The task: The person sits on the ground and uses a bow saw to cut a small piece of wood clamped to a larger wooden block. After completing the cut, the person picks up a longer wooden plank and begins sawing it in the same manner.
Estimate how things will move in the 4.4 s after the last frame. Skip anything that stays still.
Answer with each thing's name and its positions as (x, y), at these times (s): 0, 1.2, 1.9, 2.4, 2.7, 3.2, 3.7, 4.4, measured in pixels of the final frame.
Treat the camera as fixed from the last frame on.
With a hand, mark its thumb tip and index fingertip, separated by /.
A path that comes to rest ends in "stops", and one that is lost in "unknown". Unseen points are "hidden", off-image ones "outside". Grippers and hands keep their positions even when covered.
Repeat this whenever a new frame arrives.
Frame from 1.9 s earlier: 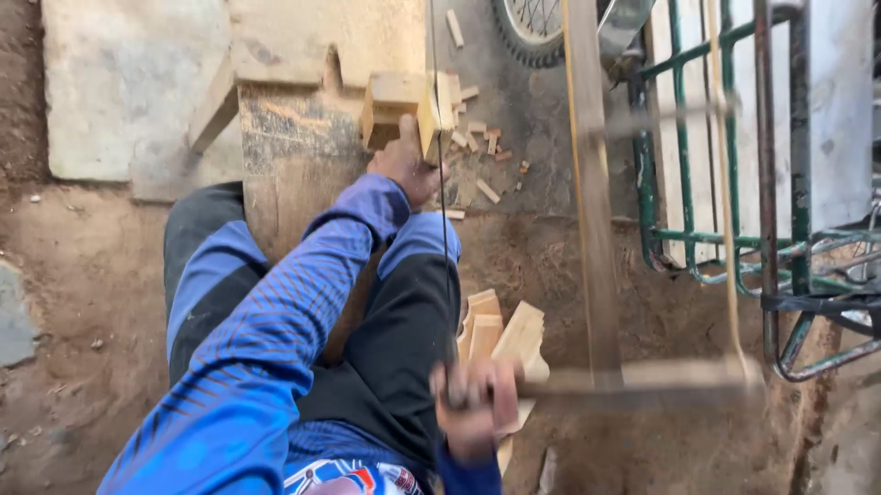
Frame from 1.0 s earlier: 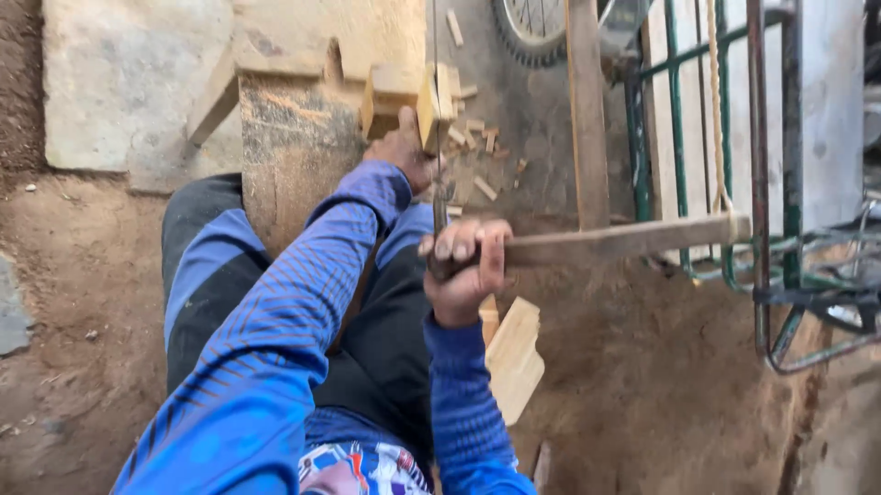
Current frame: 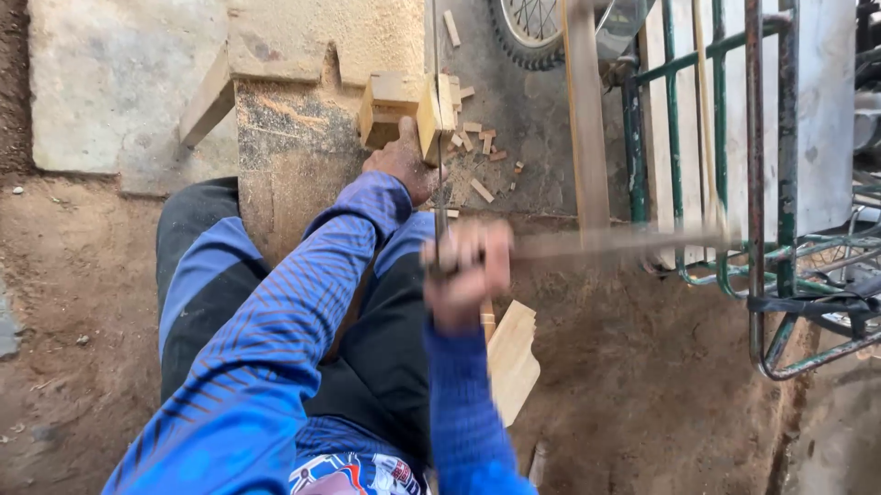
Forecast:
wooden bow saw: (586, 117) (581, 139) (576, 86) (584, 152) (579, 108) (582, 140) (581, 93) (588, 114)
right hand: (501, 236)/(480, 258) (522, 315)/(503, 336) (517, 183)/(489, 207) (502, 341)/(510, 353) (490, 230)/(500, 249) (501, 317)/(509, 330) (494, 179)/(497, 176) (531, 233)/(495, 263)

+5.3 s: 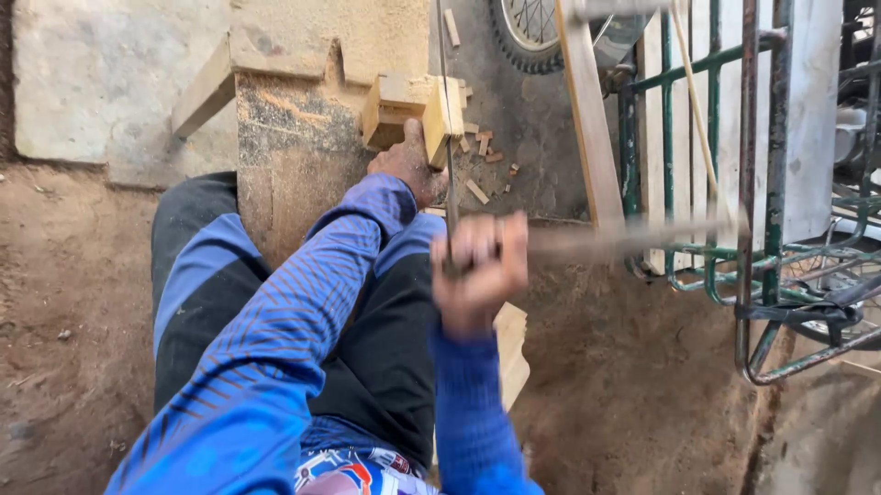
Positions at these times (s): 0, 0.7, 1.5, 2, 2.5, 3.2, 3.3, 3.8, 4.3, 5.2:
wooden bow saw: (586, 110) (595, 94) (599, 209) (593, 195) (590, 162) (590, 171) (602, 214) (596, 182) (586, 112) (593, 165)
right hand: (526, 219)/(496, 254) (528, 171)/(497, 199) (529, 425)/(511, 423) (525, 417)/(507, 420) (524, 359)/(507, 367) (534, 365)/(509, 370) (543, 450)/(518, 451) (547, 419)/(527, 421) (523, 183)/(493, 214) (547, 346)/(529, 357)

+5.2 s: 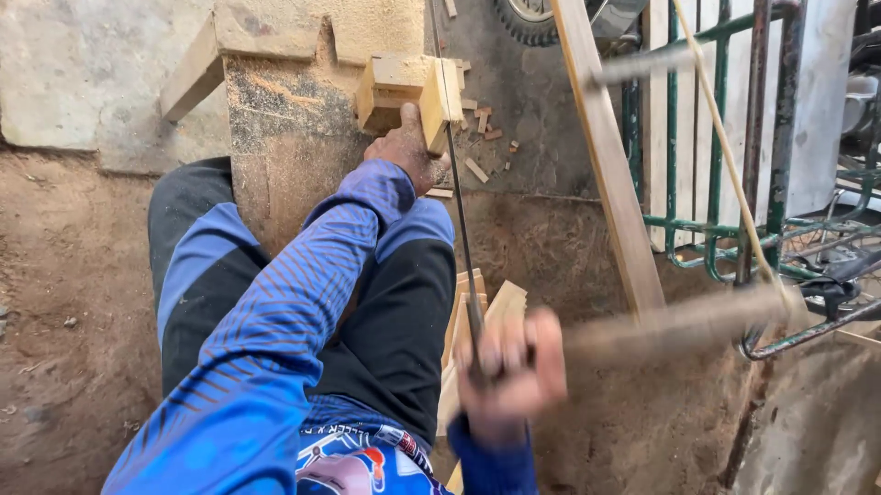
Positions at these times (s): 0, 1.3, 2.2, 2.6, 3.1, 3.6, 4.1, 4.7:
wooden bow saw: (606, 144) (611, 152) (605, 68) (608, 153) (603, 177) (604, 186) (600, 169) (607, 183)
right hand: (554, 331)/(534, 342) (569, 357)/(543, 368) (550, 143)/(516, 166) (552, 346)/(530, 358) (548, 400)/(521, 400) (540, 403)/(518, 404) (551, 397)/(528, 395) (545, 423)/(524, 419)

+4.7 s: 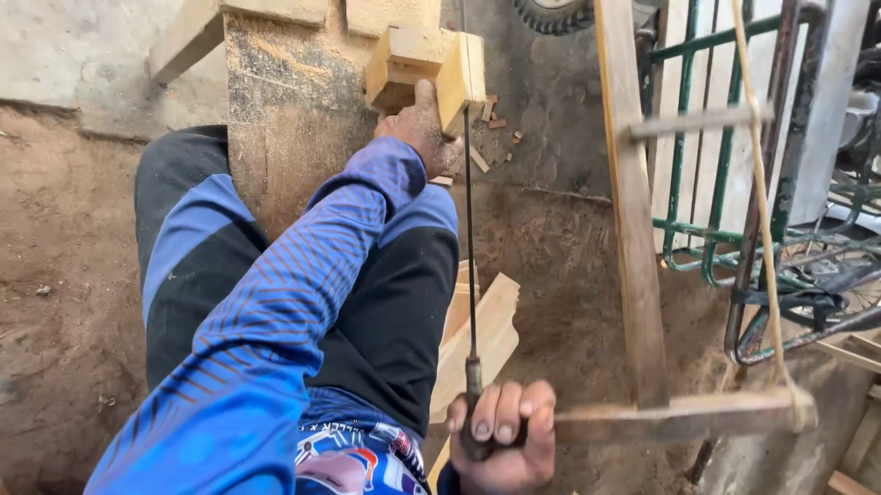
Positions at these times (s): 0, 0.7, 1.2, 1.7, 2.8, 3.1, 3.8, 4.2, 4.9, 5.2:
wooden bow saw: (629, 179) (627, 104) (630, 137) (635, 116) (612, 31) (631, 84) (642, 130) (630, 102) (626, 126) (621, 149)
right hand: (552, 417)/(531, 412) (561, 299)/(533, 312) (582, 356)/(556, 366) (582, 285)/(557, 311) (549, 104)/(531, 134) (567, 152)/(539, 170) (575, 227)/(541, 258) (565, 164)/(525, 202) (556, 232)/(524, 254) (560, 307)/(533, 328)

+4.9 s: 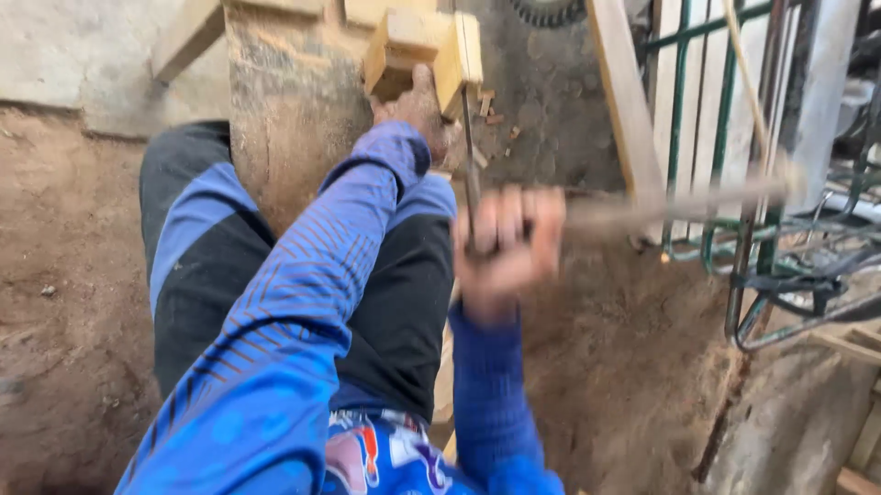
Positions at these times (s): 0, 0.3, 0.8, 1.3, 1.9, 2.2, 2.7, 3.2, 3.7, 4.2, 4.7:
wooden bow saw: (626, 103) (620, 127) (627, 155) (622, 160) (625, 122) (614, 82) (611, 67) (573, 6) (618, 34) (592, 21) (587, 39)
left hand: (456, 127)/(425, 78) (458, 132)/(425, 83) (461, 137)/(424, 77) (461, 135)/(425, 79) (462, 135)/(428, 83) (463, 136)/(430, 88) (458, 135)/(424, 87) (451, 131)/(415, 80) (450, 116)/(417, 76) (438, 107)/(419, 76) (459, 124)/(423, 80)
right hand: (559, 208)/(527, 232) (562, 282)/(536, 304) (563, 350)/(537, 359) (576, 379)/(545, 377) (582, 315)/(550, 326) (566, 226)/(542, 255) (571, 160)/(535, 190) (573, 109)/(534, 124) (693, 309)/(634, 331) (670, 279)/(615, 299) (627, 264)/(576, 277)

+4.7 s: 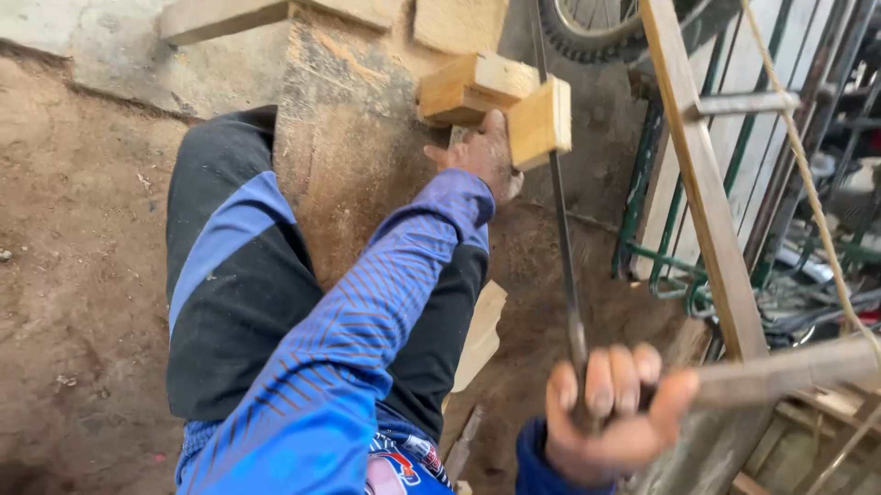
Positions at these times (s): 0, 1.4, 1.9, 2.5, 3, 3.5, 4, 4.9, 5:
wooden bow saw: (699, 165) (765, 376) (597, 375) (538, 335) (517, 314) (513, 302) stops
long pale wooden plank: (538, 124) (523, 149) (257, 205) (341, 317) (247, 375) (253, 354) (253, 308) (250, 318) (249, 319)
left hand: (520, 179)/(492, 129) (510, 208)/(500, 155) (284, 227)/(262, 79) (324, 450)/(295, 299) (405, 367)/(407, 294) (389, 357)/(415, 297) (378, 338)/(390, 289) (366, 366)/(383, 307) (369, 367)/(385, 307)
right hand: (698, 385)/(649, 388) outside (505, 453)/(509, 455) (475, 413)/(480, 413) (459, 391)/(462, 395) (455, 385)/(461, 388) stops

